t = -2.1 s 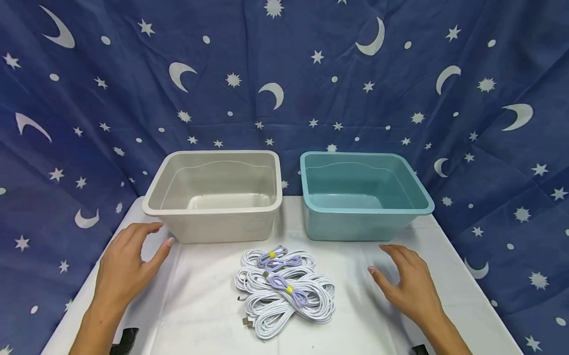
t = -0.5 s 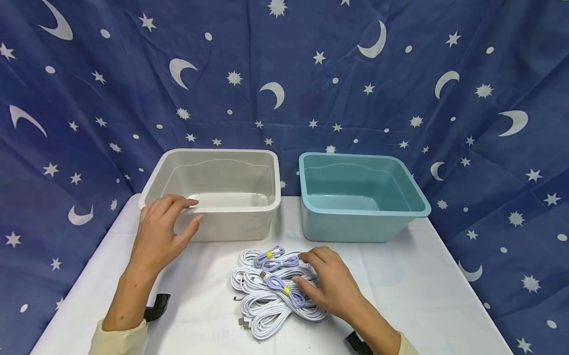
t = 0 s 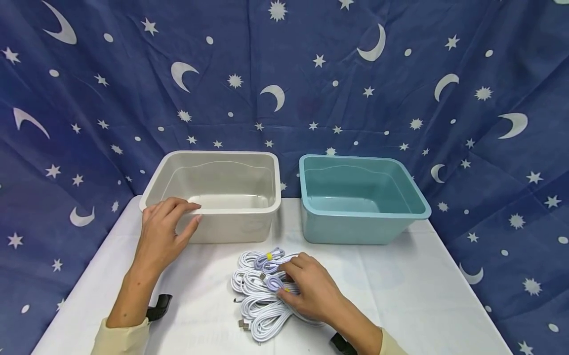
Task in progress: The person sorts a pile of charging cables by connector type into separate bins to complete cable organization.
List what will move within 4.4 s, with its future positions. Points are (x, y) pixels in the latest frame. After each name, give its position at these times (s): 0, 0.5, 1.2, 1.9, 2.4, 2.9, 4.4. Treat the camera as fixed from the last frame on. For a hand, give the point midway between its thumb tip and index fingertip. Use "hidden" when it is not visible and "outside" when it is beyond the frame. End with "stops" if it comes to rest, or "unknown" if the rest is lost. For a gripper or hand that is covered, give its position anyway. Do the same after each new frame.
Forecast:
coiled purple cable with yellow tie: (284, 288) (286, 288) (288, 268) (284, 228) (273, 205) (264, 188) hidden
right hand: (277, 282) (275, 280) (274, 259) (273, 224) (265, 200) (256, 179) (264, 203)

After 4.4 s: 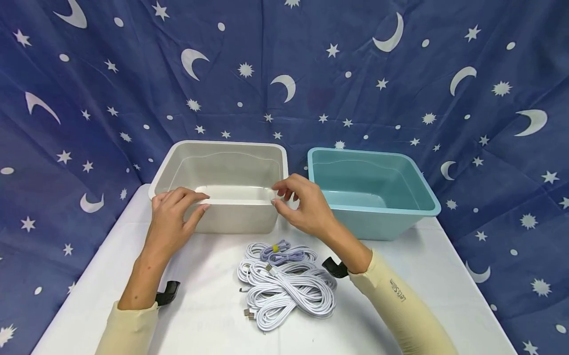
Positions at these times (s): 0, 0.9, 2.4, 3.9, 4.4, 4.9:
small coiled purple cable: (286, 256) (286, 256) (286, 257) (283, 244) (281, 225) (277, 206)
right hand: (273, 196) (281, 229) (285, 257) (281, 243) (280, 227) (276, 206)

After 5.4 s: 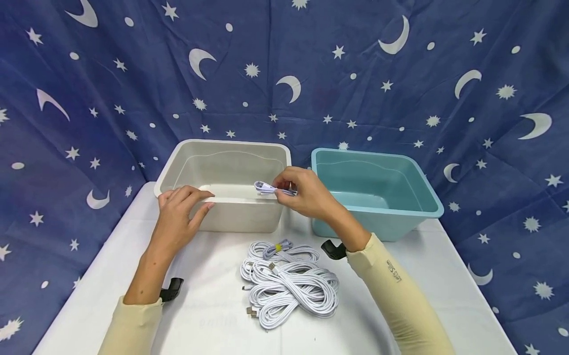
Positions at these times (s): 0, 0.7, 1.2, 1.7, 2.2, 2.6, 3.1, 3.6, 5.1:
small coiled purple cable: (276, 190) (269, 182) (256, 194) stops
right hand: (274, 191) (267, 182) (268, 185) (277, 191) (283, 201) (282, 214) (279, 230) (275, 240) (278, 247)

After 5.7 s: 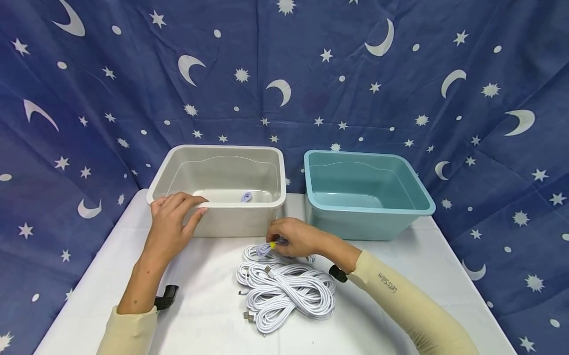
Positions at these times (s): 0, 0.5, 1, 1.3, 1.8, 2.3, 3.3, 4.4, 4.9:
coiled purple cable with yellow tie: (273, 246) (268, 243) (265, 238) (262, 234) (257, 224) (256, 203) hidden hidden hidden
right hand: (271, 245) (267, 243) (263, 239) (259, 235) (257, 224) (256, 205) (253, 192) (263, 205) (274, 211)

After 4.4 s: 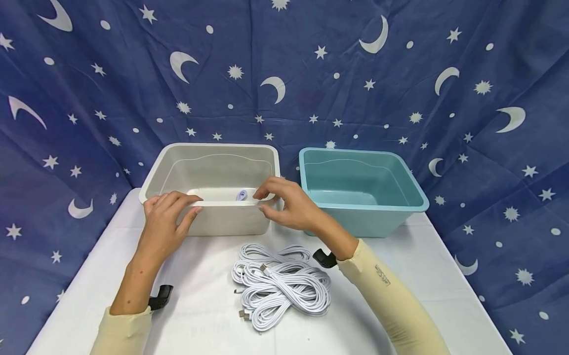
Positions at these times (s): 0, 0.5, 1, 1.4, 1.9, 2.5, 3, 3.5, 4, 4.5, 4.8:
left hand: (199, 206) (200, 205) (200, 205) (201, 205) (203, 204) (219, 203) (244, 201) (277, 202) (301, 200) (313, 200) (314, 203)
right hand: (258, 204) (269, 210) (276, 220) (282, 232) (286, 244) (289, 257) (284, 273) (278, 282) (277, 283) (280, 282) (283, 279)

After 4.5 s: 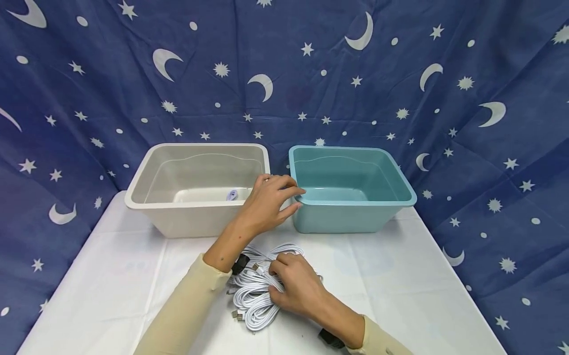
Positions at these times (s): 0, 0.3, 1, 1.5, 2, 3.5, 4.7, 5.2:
coiled white cable: (279, 281) (280, 278) (287, 269) (301, 261) (314, 250) (343, 187) hidden hidden
right hand: (272, 281) (275, 278) (282, 269) (297, 260) (311, 250) (341, 187) (330, 197) (318, 218)

